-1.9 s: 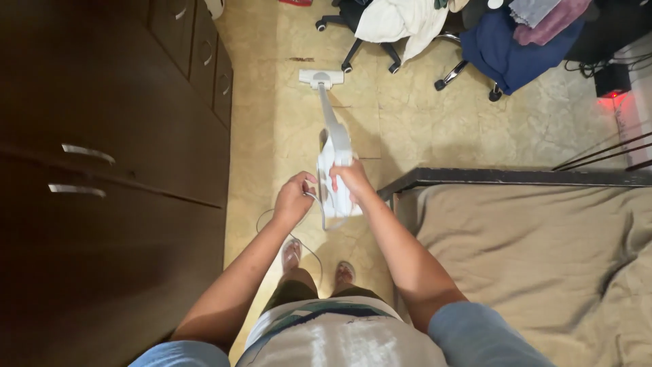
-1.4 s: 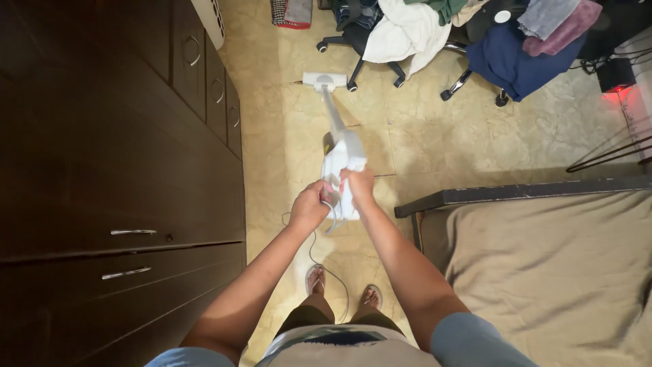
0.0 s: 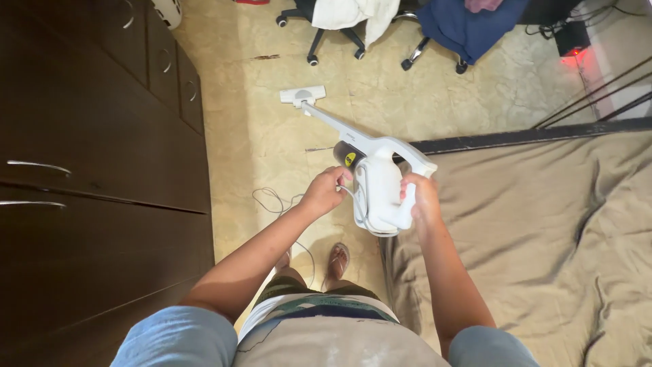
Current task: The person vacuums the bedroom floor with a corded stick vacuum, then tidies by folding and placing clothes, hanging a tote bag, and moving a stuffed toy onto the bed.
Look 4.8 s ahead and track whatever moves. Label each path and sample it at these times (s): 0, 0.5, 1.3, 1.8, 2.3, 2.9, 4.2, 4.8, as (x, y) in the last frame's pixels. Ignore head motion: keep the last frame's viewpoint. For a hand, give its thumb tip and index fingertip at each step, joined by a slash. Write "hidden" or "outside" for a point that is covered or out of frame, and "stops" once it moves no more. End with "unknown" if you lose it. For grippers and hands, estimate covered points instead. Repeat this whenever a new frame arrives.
white corded stick vacuum: (372, 173) (380, 159) (335, 150) (330, 201) (352, 208) (324, 216) (286, 131) (304, 64)
left hand: (343, 191)/(349, 179) (342, 190)/(347, 178) (297, 176)/(299, 168) (310, 204)/(313, 194) (330, 214)/(333, 205) (304, 236)/(305, 221) (276, 149)/(274, 135) (281, 97)/(281, 84)
right hand: (405, 180)/(408, 176) (399, 161)/(400, 160) (328, 156)/(331, 149) (320, 214)/(321, 206) (355, 209)/(358, 212) (302, 220)/(304, 220) (277, 144)/(272, 139) (309, 71)/(310, 71)

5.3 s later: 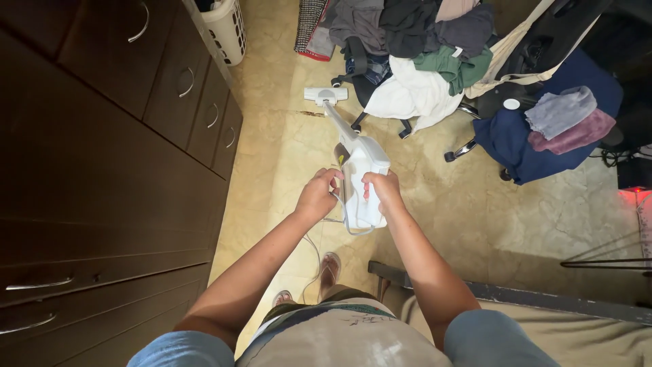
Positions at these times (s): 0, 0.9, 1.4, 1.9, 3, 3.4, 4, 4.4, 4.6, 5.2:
white corded stick vacuum: (362, 171) (341, 172) (337, 144) (347, 181) (346, 173) (338, 174) (352, 182) (347, 199) (338, 175) (284, 200)
left hand: (336, 191)/(341, 178) (322, 196)/(326, 185) (324, 189)/(331, 173) (326, 196)/(331, 184) (330, 187)/(328, 181) (328, 184)/(327, 179) (335, 208)/(333, 201) (326, 210)/(325, 202) (320, 205)/(320, 197) (277, 195)/(280, 182)
right hand: (364, 179)/(365, 175) (341, 188)/(338, 181) (339, 156)/(339, 155) (355, 191)/(355, 188) (357, 180)/(359, 178) (347, 181)/(349, 178) (359, 187)/(364, 182) (359, 206)/(364, 200) (336, 183)/(339, 174) (271, 192)/(276, 187)

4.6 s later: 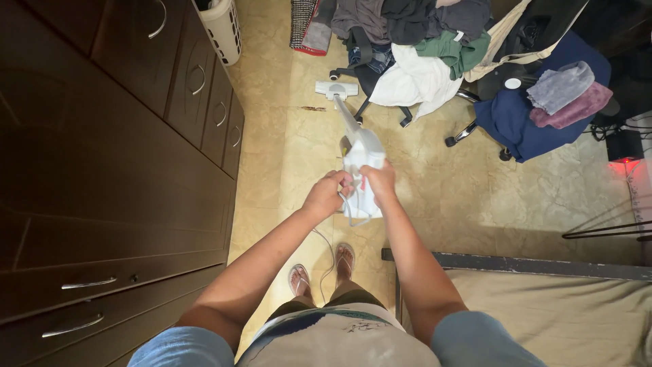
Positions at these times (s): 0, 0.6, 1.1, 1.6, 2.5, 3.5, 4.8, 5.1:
white corded stick vacuum: (363, 160) (321, 184) (277, 168) (258, 162) (177, 106) (157, 80) (153, 87) (146, 87)
left hand: (350, 189)/(349, 182) (313, 180)/(314, 167) (263, 160)/(257, 153) (262, 143)/(241, 129) (146, 144)/(152, 141) (144, 93)/(120, 97) (151, 102)/(121, 105) (141, 109)/(97, 111)
right hand: (362, 168)/(364, 160) (309, 177)/(312, 172) (270, 115)/(266, 120) (245, 132)/(208, 114) (149, 78)/(152, 61) (118, 59)/(115, 13) (125, 64)/(98, 2) (129, 76)/outside

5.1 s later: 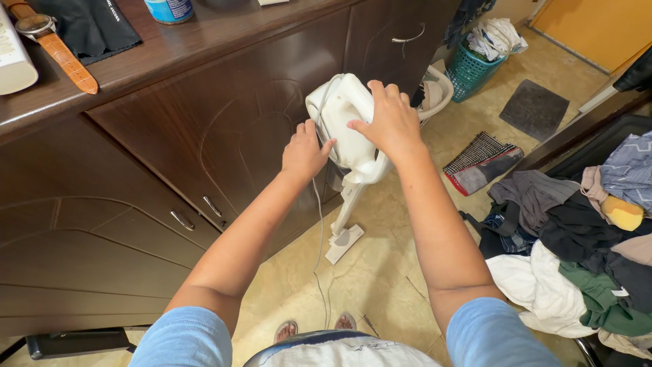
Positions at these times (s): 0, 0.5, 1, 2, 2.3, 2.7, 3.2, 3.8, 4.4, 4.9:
white corded stick vacuum: (350, 138) (353, 138) (368, 131) (366, 129) (355, 134) (341, 145) (341, 149) (369, 156) (342, 153) (322, 156)
left hand: (334, 143)/(312, 126) (335, 139)/(314, 109) (346, 135)/(330, 95) (346, 136)/(326, 96) (338, 139)/(310, 103) (321, 151)/(294, 108) (324, 159)/(287, 124) (343, 151)/(335, 121) (325, 172)/(305, 155) (308, 175)/(284, 160)
right hand: (351, 129)/(371, 84) (363, 124)/(379, 93) (378, 113)/(400, 79) (374, 111)/(396, 79) (362, 122)/(367, 100) (350, 135)/(352, 112) (356, 135)/(350, 115) (379, 111)/(377, 104) (353, 142)/(349, 126) (325, 144)/(325, 122)

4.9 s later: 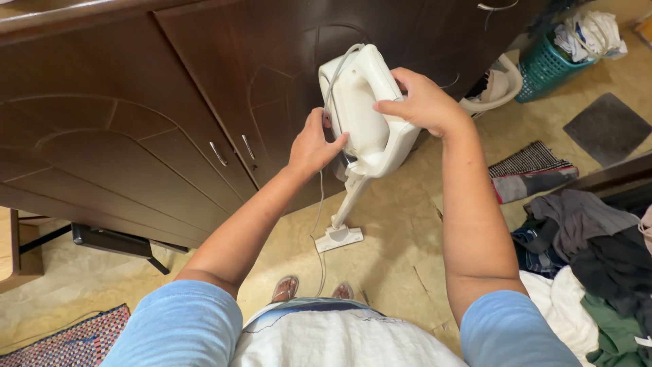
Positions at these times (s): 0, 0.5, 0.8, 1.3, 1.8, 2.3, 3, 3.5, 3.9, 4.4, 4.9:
left hand: (347, 138)/(326, 118) (339, 125)/(314, 93) (361, 176)/(364, 160) (445, 253)/(458, 232) outside outside outside outside outside outside outside
right hand: (375, 108)/(379, 85) (369, 99)/(396, 52) (375, 118)/(409, 62) (472, 237)/(518, 224) outside outside outside outside outside outside outside

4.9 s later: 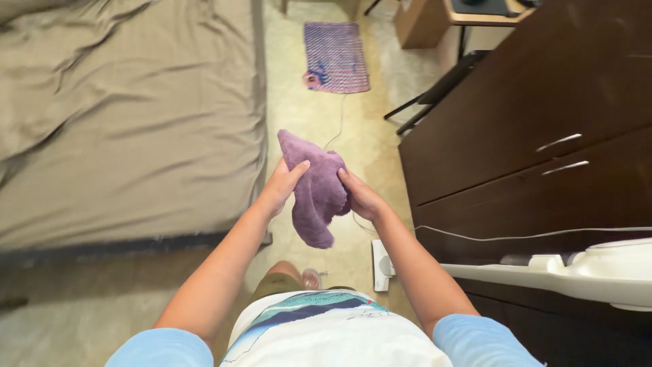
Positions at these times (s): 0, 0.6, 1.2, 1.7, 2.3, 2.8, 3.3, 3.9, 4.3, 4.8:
purple fleece cloth: (315, 189) (409, 90) (530, 98) (540, 108) (443, 14) outside outside outside outside outside
grey-blue fleece cloth: hidden hidden (531, 118) (532, 131) hidden hidden hidden outside outside outside
left hand: (306, 162)/(307, 152) (421, 82)/(428, 63) (545, 93)/(540, 87) (550, 97)/(542, 99) (425, 8)/(422, 22) outside outside outside outside outside
right hand: (342, 171)/(332, 164) (410, 105)/(434, 82) (542, 102)/(564, 102) (563, 125)/(579, 126) (457, 25)/(457, 27) outside outside outside outside outside

